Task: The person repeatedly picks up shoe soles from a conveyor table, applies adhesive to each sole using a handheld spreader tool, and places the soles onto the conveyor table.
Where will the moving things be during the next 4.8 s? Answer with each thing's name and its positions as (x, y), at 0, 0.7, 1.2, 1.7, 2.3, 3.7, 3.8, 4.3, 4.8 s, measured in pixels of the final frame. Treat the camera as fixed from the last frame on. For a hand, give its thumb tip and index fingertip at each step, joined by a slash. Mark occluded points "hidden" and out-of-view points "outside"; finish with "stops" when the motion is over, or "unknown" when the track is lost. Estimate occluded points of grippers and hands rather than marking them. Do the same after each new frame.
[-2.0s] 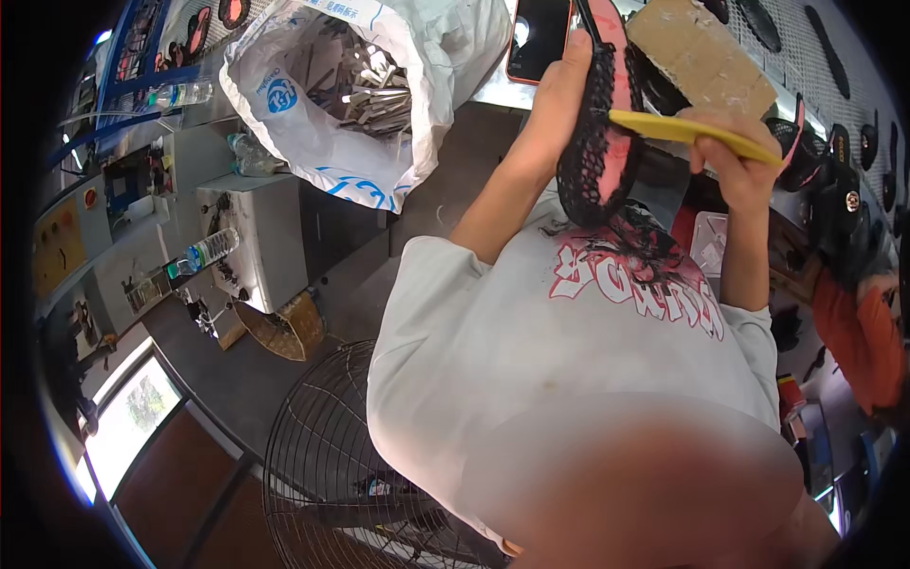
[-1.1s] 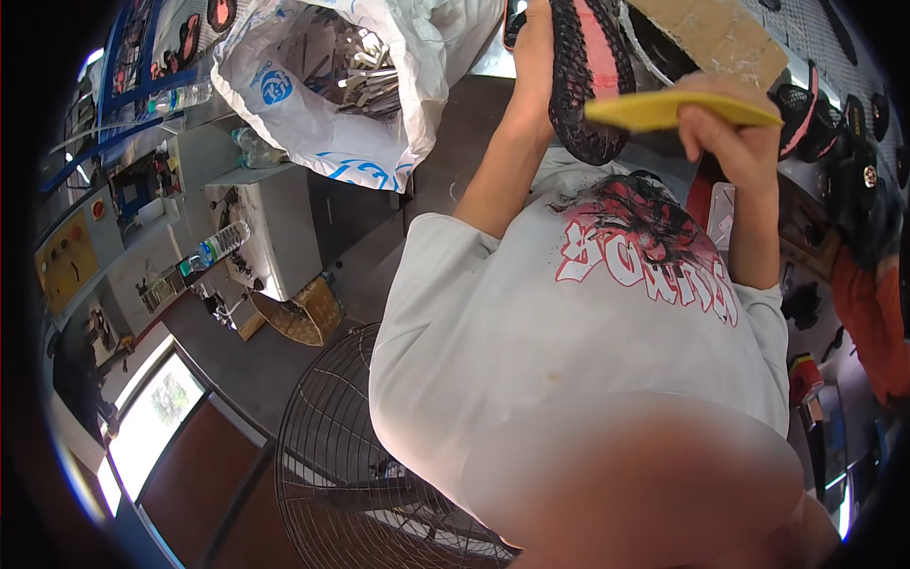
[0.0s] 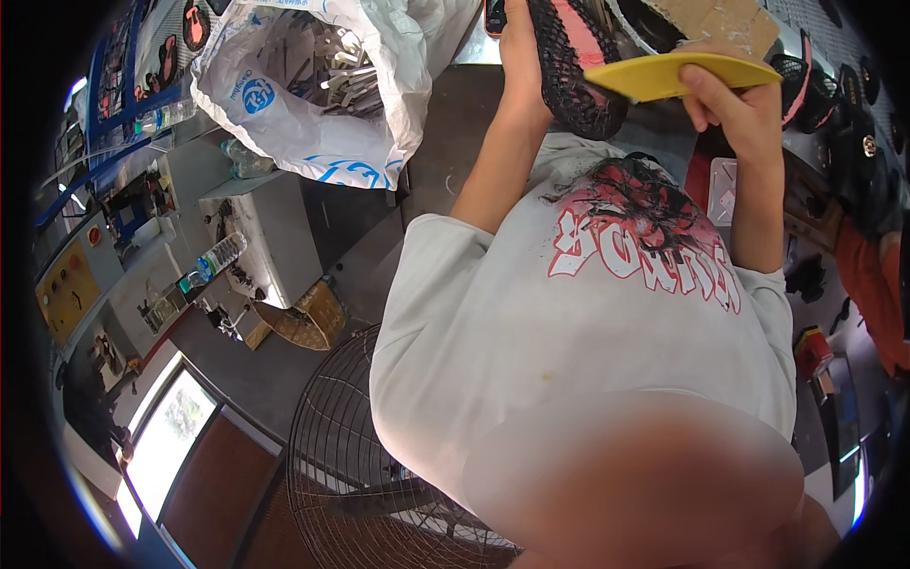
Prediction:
yellow adhesive spreader: (680, 74) (706, 19) (732, 127) (597, 84) (632, 87) (640, 77) (651, 82) (651, 103) (647, 80)
black mesh sandal with pink underside: (577, 54) (598, 78) (517, 68) (515, 73) (513, 72) (510, 69) (510, 69) (511, 66) (563, 79)
metal shank strip: hidden hidden hidden hidden hidden hidden (610, 65) (596, 67) (568, 22)
left hand: outside outside/(588, 4) (443, 25)/(508, 8) (448, 36)/(502, 17) (449, 33)/(500, 15) (450, 30)/(501, 14) (450, 30)/(501, 14) (446, 30)/(500, 14) (496, 29)/(563, 28)
right hand: (680, 77)/(668, 68) (708, 28)/(703, 10) (721, 117)/(705, 93) (607, 95)/(592, 52) (626, 89)/(636, 78) (619, 69)/(633, 66) (623, 77)/(634, 73) (626, 84)/(629, 81) (605, 60)/(616, 54)

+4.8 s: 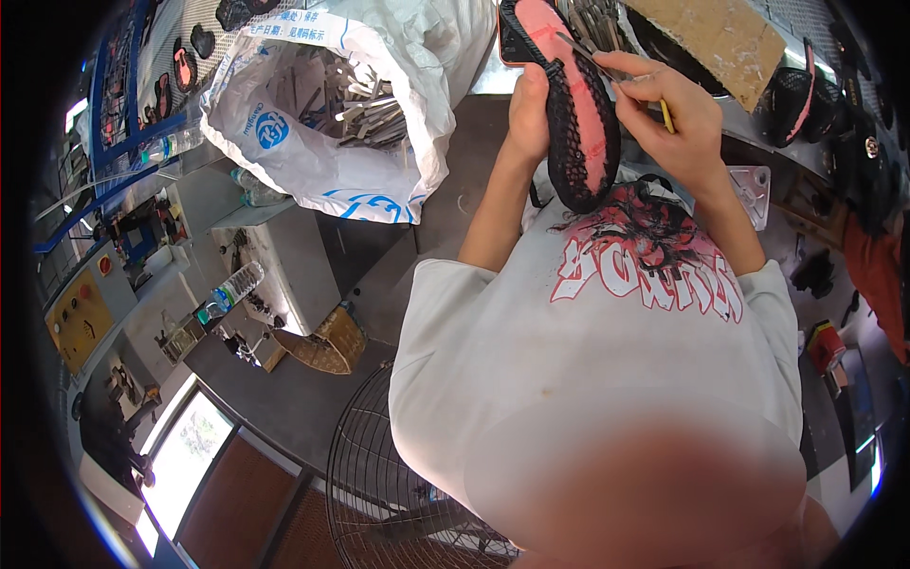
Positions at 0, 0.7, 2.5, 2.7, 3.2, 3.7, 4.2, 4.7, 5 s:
yellow adhesive spreader: (665, 115) (683, 129) hidden hidden hidden (809, 82) (758, 203) (737, 165) (765, 90)
black mesh sandal with pink underside: (572, 100) (531, 95) outside outside outside outside outside hidden hidden
black mesh sandal with pink underside: hidden hidden hidden (824, 22) hidden (743, 20) (631, 74) (574, 90) (523, 84)
metal shank strip: (587, 57) (530, 55) hidden hidden hidden hidden hidden hidden hidden
left hand: (516, 64)/(579, 59) (476, 74)/(536, 45) (563, 79)/(541, 91) (562, 83)/(539, 94) (565, 83)/(537, 93) (667, 49)/(661, 9) (623, 72)/(626, 48) (501, 46)/(561, 24) (447, 50)/(514, 26)
right hand: (624, 95)/(635, 91) (636, 126)/(649, 67) unknown

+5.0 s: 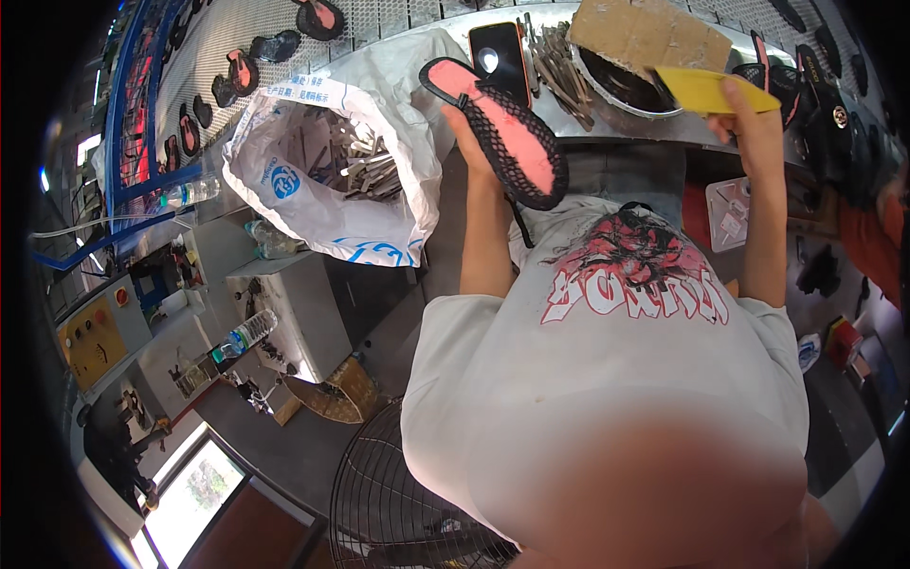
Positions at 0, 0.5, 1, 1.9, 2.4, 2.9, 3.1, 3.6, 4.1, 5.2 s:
yellow adhesive spreader: (714, 91) (633, 88) (645, 74) (607, 134) (625, 164) (630, 141) (621, 78) (607, 145) (605, 127) (583, 158)
black mesh sandal with pink underside: (502, 132) (503, 135) (511, 133) (555, 132) (551, 128) (556, 142) (554, 146) (509, 139) (508, 141) (548, 143)
metal shank strip: hidden hidden hidden hidden hidden hidden hidden hidden (581, 110) (538, 111)
left hand: (433, 108)/(488, 81) (446, 113)/(490, 94) (445, 107)/(494, 90) (488, 69)/(537, 72) (489, 64)/(528, 64) (494, 78)/(547, 83) (497, 80)/(555, 83) (443, 109)/(496, 95) (440, 112)/(492, 96) (489, 104)/(550, 93)
right hand: (726, 82)/(708, 86) (631, 88)/(635, 81) (661, 56)/(650, 72) (612, 152)/(599, 133) (633, 144)/(616, 134) (631, 149)/(614, 140) (623, 103)/(611, 91) (606, 146)/(600, 124) (597, 128)/(605, 114) (572, 150)/(576, 134)

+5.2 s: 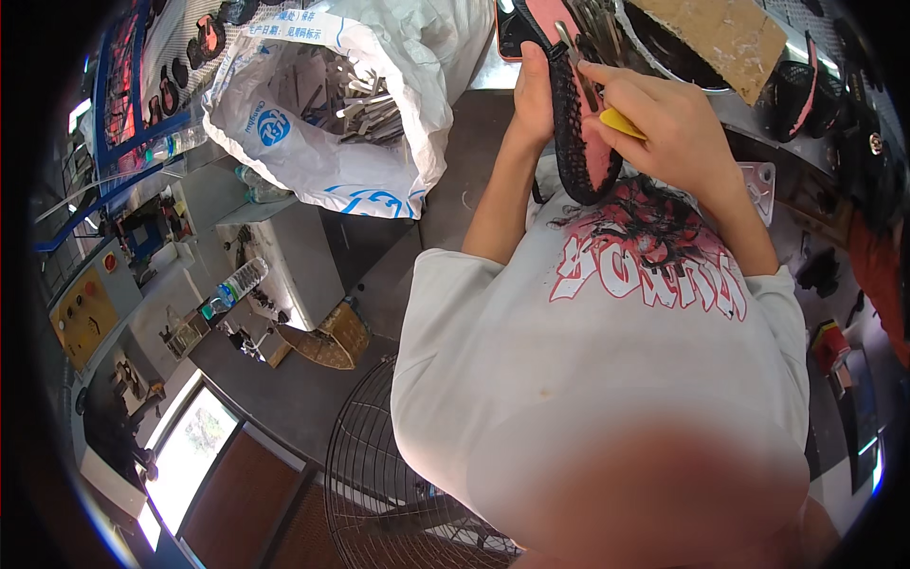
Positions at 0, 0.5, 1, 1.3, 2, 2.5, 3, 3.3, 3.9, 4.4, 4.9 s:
yellow adhesive spreader: (621, 124) (673, 124) (820, 132) (799, 23) hidden hidden (783, 64) (768, 125) (771, 107) (682, 59) (696, 44)
black mesh sandal with pink underside: (576, 97) (557, 60) outside hidden outside outside outside outside hidden hidden hidden
black mesh sandal with pink underside: hidden hidden hidden hidden hidden hidden outside (681, 28) (548, 66) (520, 70) (523, 70)
metal shank strip: (576, 63) (543, 29) hidden hidden hidden hidden hidden hidden hidden hidden hidden
left hand: (516, 46)/(586, 44) (475, 42)/(534, 3) (563, 42)/(581, 55) (556, 53)/(552, 80) (568, 77)/(552, 88) (570, 77)/(551, 87) (691, 3)/outside (563, 14)/outside (449, 34)/(515, 12) (440, 59)/(498, 34) (451, 49)/(507, 27)
right hand: (610, 113)/(618, 96) (636, 163)/(661, 67) (822, 73)/(781, 49) unknown

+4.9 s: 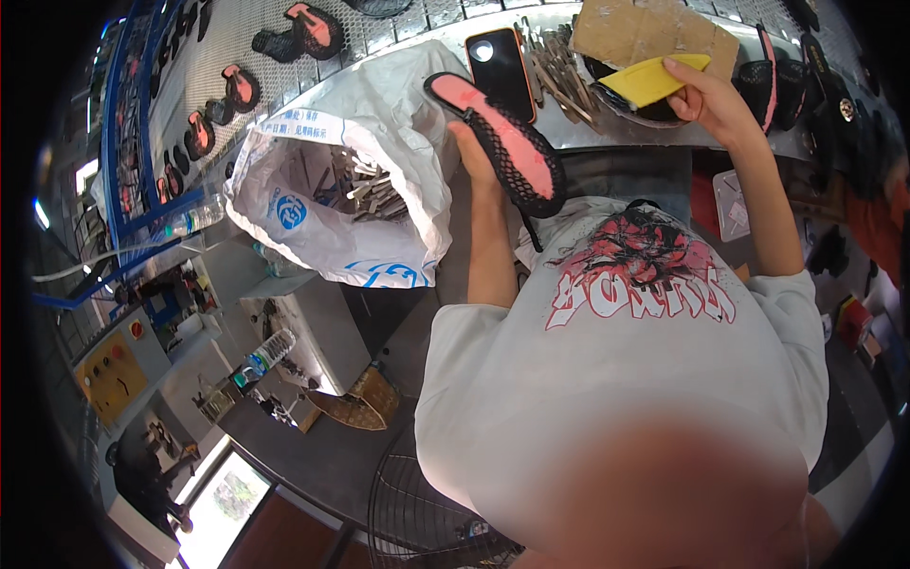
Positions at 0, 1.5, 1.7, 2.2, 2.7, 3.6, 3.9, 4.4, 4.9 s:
yellow adhesive spreader: (653, 80) (646, 122) (644, 107) (612, 165) (600, 128) (625, 151) (637, 181) (685, 163) (758, 28)
black mesh sandal with pink underside: (503, 144) (568, 162) (567, 174) (507, 150) (506, 148) (550, 155) (557, 155) (629, 98) outside
metal shank strip: hidden hidden hidden hidden (588, 95) (552, 116) (554, 127) hidden hidden
left hand: (441, 126)/(486, 97) (510, 82)/(548, 75) (521, 92)/(585, 106) (448, 121)/(500, 109) (455, 124)/(499, 105) (509, 127)/(560, 116) (497, 127)/(539, 98) (511, 106)/(556, 65) (565, 117)/(562, 143)
right hand: (665, 65)/(656, 77) (653, 148)/(639, 133) (648, 138)/(634, 122) (606, 173)/(597, 158) (596, 130)/(605, 122) (594, 150)/(578, 126) (607, 178)/(595, 143) (653, 204)/(660, 114) outside

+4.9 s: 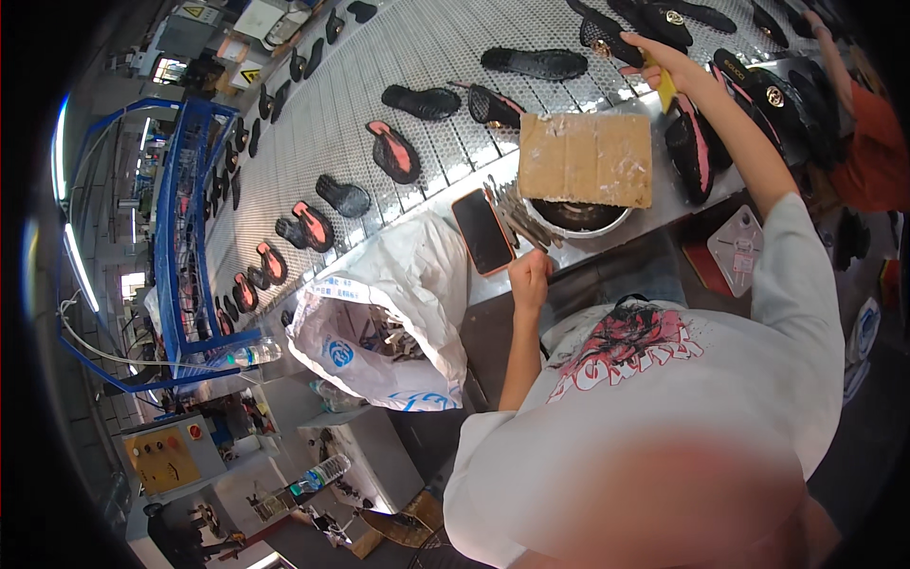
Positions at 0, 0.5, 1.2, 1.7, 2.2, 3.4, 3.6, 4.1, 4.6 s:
yellow adhesive spreader: (664, 85) (663, 60) hidden hidden hidden (756, 6) (782, 52) (848, 135) (816, 217)
black mesh sandal with pink underside: (609, 36) (582, 55) stops
black and pink sandal with gold emblem: (657, 20) (657, 20) (653, 24) (640, 27) (648, 2) (780, 114) (780, 114) (800, 96) (733, 134)
black mesh sandal with pink underside: (768, 24) (768, 24) (768, 24) (768, 24) (768, 24) (780, 12) (783, 9) (861, 103) (831, 130)
left hand: (537, 248)/(546, 270) (547, 249)/(544, 269) (565, 261)/(545, 277) (553, 249)/(544, 267) (562, 251)/(548, 268) (711, 122)/(695, 93) (759, 82)/(743, 41) (750, 10)/(736, 28) (701, 54)/(692, 57)
right hand: (623, 34)/(628, 52) (622, 36)/(641, 42) (661, 24)/(670, 17) (646, 35)/(663, 33) (672, 2)/(682, 7) unknown

